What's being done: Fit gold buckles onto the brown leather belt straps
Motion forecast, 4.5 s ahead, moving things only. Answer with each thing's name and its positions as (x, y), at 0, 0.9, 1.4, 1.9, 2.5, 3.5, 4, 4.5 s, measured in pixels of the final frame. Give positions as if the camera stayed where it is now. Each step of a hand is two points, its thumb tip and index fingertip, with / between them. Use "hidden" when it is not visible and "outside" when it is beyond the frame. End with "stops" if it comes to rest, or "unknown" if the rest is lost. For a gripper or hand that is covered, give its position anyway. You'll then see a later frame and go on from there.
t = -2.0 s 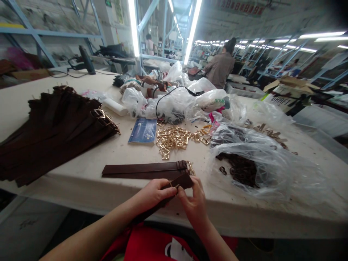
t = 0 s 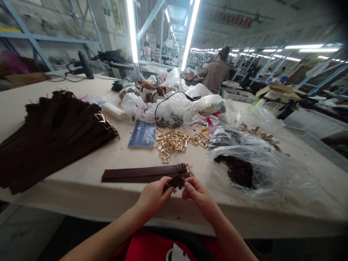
brown leather belt strap: (168, 188) (168, 195) (171, 202) (171, 210) (164, 217) (163, 215) (164, 216) (168, 216)
gold buckle: (178, 188) (176, 190) (176, 192) (183, 193) (188, 199) (195, 195) (193, 201) (190, 202)
left hand: (173, 189)/(174, 184) (175, 195)/(177, 183) (178, 196)/(179, 182) (180, 204)/(178, 196) (178, 203)/(176, 208) (171, 209)/(168, 215) (177, 206)/(172, 210) (180, 210)/(173, 221)
right hand: (185, 183)/(185, 186) (182, 184)/(180, 183) (186, 187)/(181, 191) (183, 196)/(178, 198) (178, 198)/(185, 204) (182, 196)/(180, 193) (180, 201)/(177, 198) (181, 202)/(178, 197)

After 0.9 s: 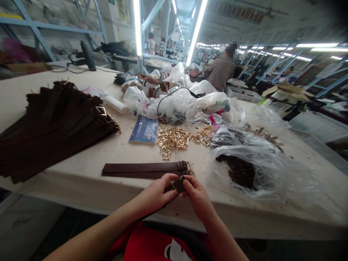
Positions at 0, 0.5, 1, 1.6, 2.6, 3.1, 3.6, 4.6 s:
brown leather belt strap: (169, 192) (171, 199) (171, 207) (164, 214) (162, 211) (164, 213) (167, 213) (167, 166)
gold buckle: (176, 188) (177, 190) (183, 190) (188, 197) (196, 193) (193, 199) (189, 200) (193, 167)
left hand: (175, 193)/(178, 181) (179, 194)/(180, 180) (180, 202)/(178, 194) (178, 201)/(176, 206) (171, 207)/(168, 212) (177, 203)/(172, 207) (180, 207)/(172, 218) (162, 169)/(160, 167)
right hand: (183, 182)/(181, 180) (187, 186)/(182, 188) (184, 194)/(178, 196) (178, 196)/(185, 202) (183, 194)/(181, 190) (179, 199)/(177, 195) (180, 199)/(178, 195) (195, 168)/(192, 168)

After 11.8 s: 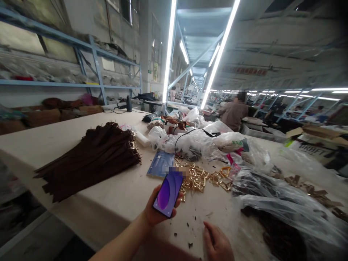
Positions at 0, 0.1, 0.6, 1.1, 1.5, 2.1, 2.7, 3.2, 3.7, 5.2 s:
right hand: (206, 231)/(204, 224) (205, 227)/(204, 218) (175, 216)/(179, 197) (176, 216)/(180, 197) (176, 216)/(180, 196) (176, 218)/(179, 198) (177, 218)/(179, 199) stops

